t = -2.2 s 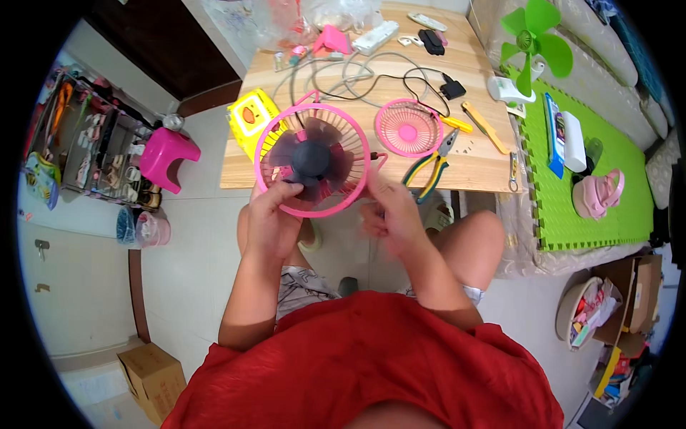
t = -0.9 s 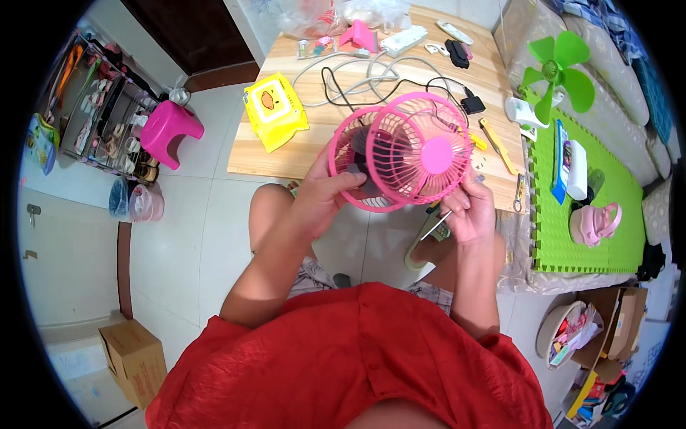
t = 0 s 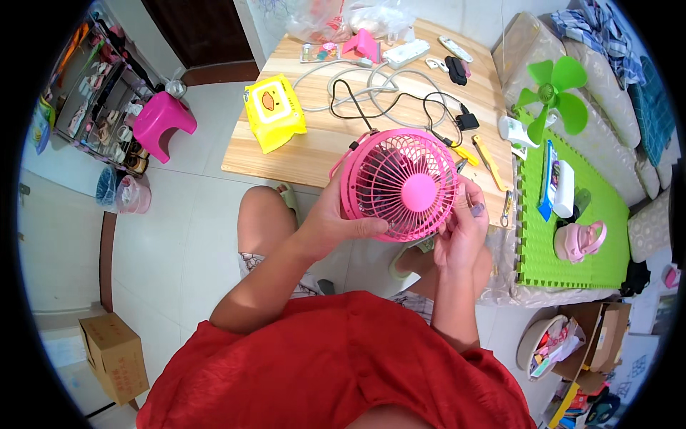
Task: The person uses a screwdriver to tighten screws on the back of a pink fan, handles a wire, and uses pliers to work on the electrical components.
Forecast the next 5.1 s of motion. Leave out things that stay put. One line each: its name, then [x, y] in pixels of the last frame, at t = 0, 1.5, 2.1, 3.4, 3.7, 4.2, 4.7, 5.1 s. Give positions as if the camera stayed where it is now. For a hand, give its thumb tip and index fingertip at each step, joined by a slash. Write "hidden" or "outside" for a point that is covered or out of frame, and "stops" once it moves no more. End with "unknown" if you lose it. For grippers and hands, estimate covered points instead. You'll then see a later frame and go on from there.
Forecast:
pink fan body with stand and black cord: [392, 182] [397, 192] [392, 191] [386, 192] [392, 197] [392, 201] stops
pink fan front grille: [407, 187] [409, 194] [402, 192] [396, 204] [401, 208] [399, 210] stops
screwdriver with translucent purple handle: [475, 211] [473, 213] [459, 221] [459, 234] [461, 238] [458, 237] [456, 229] [456, 231]
left hand: [387, 225]/[368, 149] [358, 191]/[377, 157] [352, 190]/[367, 158] [346, 220]/[350, 166] [346, 225]/[358, 166] [343, 211]/[367, 176] [349, 201]/[368, 169] [354, 206]/[373, 166]
right hand: [461, 182]/[455, 176] [463, 182]/[452, 178] [419, 204]/[448, 171] [404, 227]/[447, 178] [408, 226]/[450, 177] [411, 217]/[445, 179] [420, 208]/[450, 181] [418, 210]/[442, 185]

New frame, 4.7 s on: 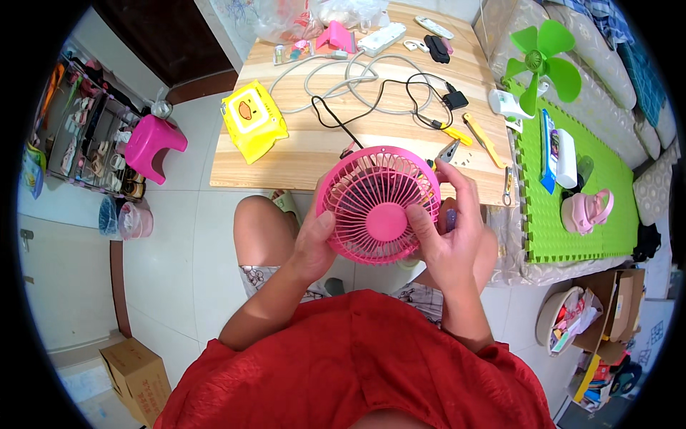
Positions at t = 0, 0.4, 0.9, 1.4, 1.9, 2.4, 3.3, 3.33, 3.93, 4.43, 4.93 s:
pink fan front grille: [382, 211] [385, 213] [388, 217] [388, 222] [375, 204] [372, 199] [376, 206] [378, 209] [378, 216] [364, 210] [367, 203]
screwdriver with translucent purple handle: [450, 220] [450, 222] [452, 225] [452, 229] [463, 220] [465, 220] [448, 240] [451, 211] [430, 219] [480, 167] [479, 167]
left hand: [330, 206]/[351, 166] [334, 211]/[355, 163] [353, 224]/[358, 173] [366, 236]/[358, 171] [336, 197]/[360, 175] [324, 186]/[356, 174] [355, 218]/[343, 155] [357, 221]/[345, 156] [367, 220]/[362, 180] [351, 210]/[342, 175] [355, 203]/[345, 168]
right hand: [408, 201]/[438, 168] [407, 204]/[430, 174] [412, 210]/[427, 187] [412, 224]/[424, 186] [432, 200]/[428, 184] [428, 203]/[433, 174] [433, 204]/[425, 185] [433, 206]/[424, 181] [399, 219]/[401, 196] [465, 167]/[467, 164] [463, 167]/[466, 164]

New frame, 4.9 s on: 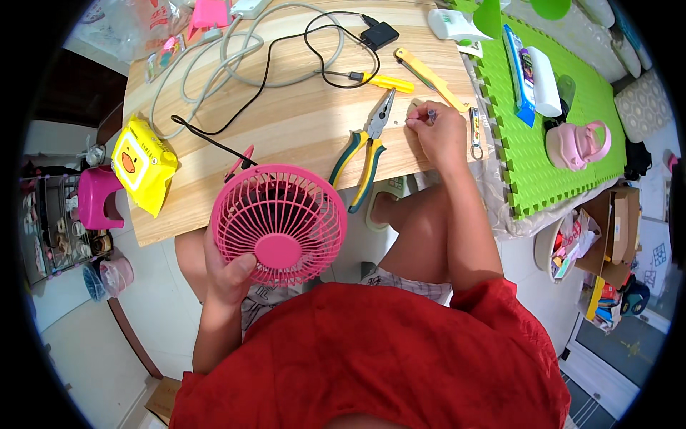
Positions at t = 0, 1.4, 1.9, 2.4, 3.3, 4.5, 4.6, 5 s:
pink fan body with stand and black cord: [279, 217] [280, 215] [281, 220] [292, 241] [292, 262] [305, 286] [302, 283] [304, 279]
pink fan front grille: [278, 235] [280, 230] [283, 235] [310, 260] [309, 281] [306, 307] [302, 304] [302, 302]
screwdriver with translucent purple handle: [432, 115] [435, 126] [430, 130] [375, 199] [378, 200] [455, 148] [445, 137] [423, 119]
tiny metal screw: hidden [408, 128] [410, 130] [305, 210] [324, 215] hidden hidden hidden
left hand: [252, 256]/[244, 190] [255, 252]/[251, 189] [261, 257]/[251, 188] [303, 288]/[267, 207] [308, 305]/[258, 230] [282, 328]/[278, 239] [278, 324]/[275, 233] [275, 323]/[272, 231]
right hand: [411, 119]/[414, 114] [414, 128]/[417, 126] [412, 129]/[415, 127] [319, 201]/[317, 197] [315, 220]/[327, 212] [423, 147]/[421, 140] [422, 138]/[421, 131] [406, 123]/[412, 120]

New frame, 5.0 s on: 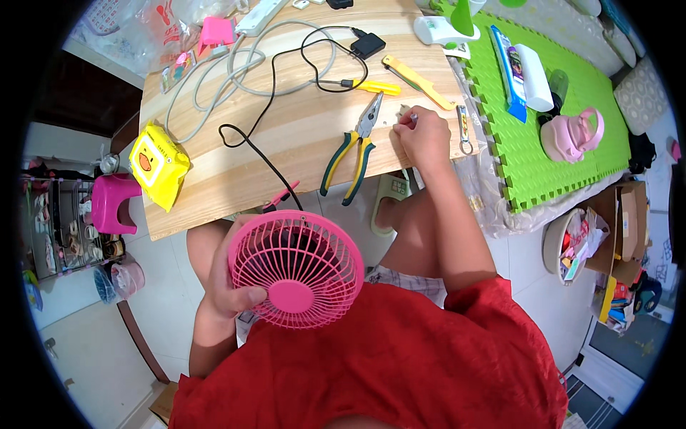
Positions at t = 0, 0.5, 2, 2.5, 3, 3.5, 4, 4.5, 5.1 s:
pink fan body with stand and black cord: [295, 257] [298, 253] [302, 333] [306, 344] [307, 346] [305, 347] [304, 351] [305, 364] [308, 372]
pink fan front grille: [293, 279] [295, 274] [308, 352] [312, 363] [311, 364] [309, 365] [307, 372] [326, 388] [332, 392]
screwdriver with translucent purple handle: [414, 119] [426, 128] [346, 308] [353, 308] [358, 319] [351, 313] [344, 321] [357, 345] [361, 354]
tiny metal nut: [394, 125] [406, 130] hidden hidden hidden hidden hidden [309, 364] [320, 380]
left hand: [264, 292]/[269, 216] [268, 286]/[272, 213] [295, 370]/[283, 309] [296, 379]/[286, 321] [292, 380]/[282, 318] [284, 343]/[277, 317] [300, 347]/[284, 336] [310, 376]/[285, 372] [313, 385]/[288, 383]
right hand: [397, 124]/[404, 122] [408, 130]/[413, 130] [316, 307]/[318, 299] [317, 318]/[321, 316] [322, 330]/[327, 329] [316, 319]/[319, 318] [308, 330]/[311, 329] [316, 367]/[315, 362] [324, 374]/[323, 372]

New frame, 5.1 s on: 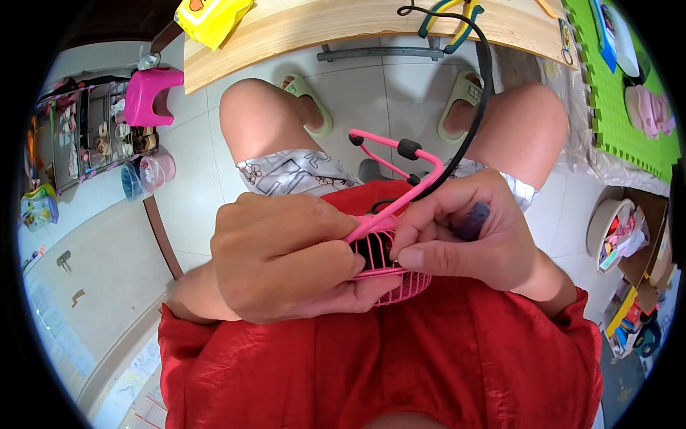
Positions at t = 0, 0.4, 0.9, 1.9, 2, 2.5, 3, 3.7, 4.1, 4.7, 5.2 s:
pink fan body with stand and black cord: [375, 247] [379, 240] [372, 220] [348, 215] [349, 215] [308, 209] [227, 47] outside outside stops
pink fan front grille: [405, 286] [405, 282] [371, 266] [352, 248] [353, 248] [323, 234] [246, 50] outside outside stops
screwdriver with translucent purple handle: [472, 222] [474, 219] [469, 204] [437, 171] [439, 171] [391, 204] outside outside outside outside outside
tiny metal nut: [394, 261] [395, 254] [392, 224] hidden hidden hidden hidden hidden hidden hidden hidden
left hand: [374, 273]/[341, 259] [379, 265]/[344, 255] [373, 229]/[334, 224] [359, 184]/[358, 169] [359, 183]/[357, 171] [287, 182]/[285, 178] [201, 24]/[194, 26] outside outside outside outside
right hand: [405, 250]/[402, 248] [406, 245]/[399, 242] [400, 218]/[393, 210] [376, 178]/[376, 172] [377, 178]/[377, 170] [354, 242]/[343, 182] [273, 42]/[266, 19] outside outside outside outside

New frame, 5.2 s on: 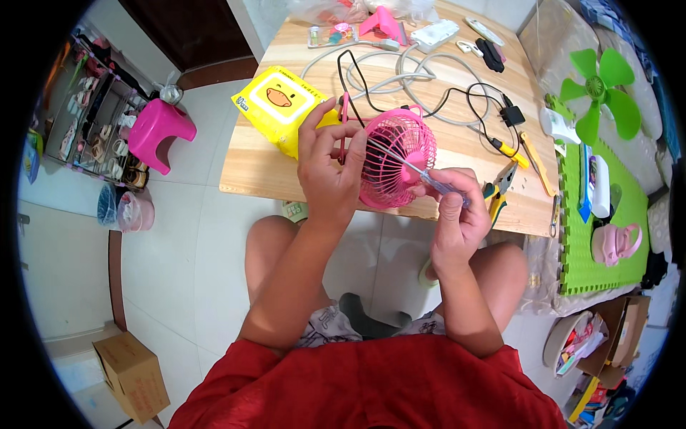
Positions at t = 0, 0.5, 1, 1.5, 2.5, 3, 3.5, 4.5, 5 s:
pink fan body with stand and black cord: [388, 156] [398, 160] [402, 161] [403, 162] [404, 162] [402, 162] stops
pink fan front grille: [403, 163] [407, 170] stops
right hand: [447, 189]/[435, 170] [442, 195]/[434, 172] [431, 198]/[434, 177] [425, 198]/[431, 177] [428, 198]/[432, 177] [424, 191]/[432, 176] [431, 185]/[434, 173] [431, 187]/[432, 173] [422, 188]/[426, 174]

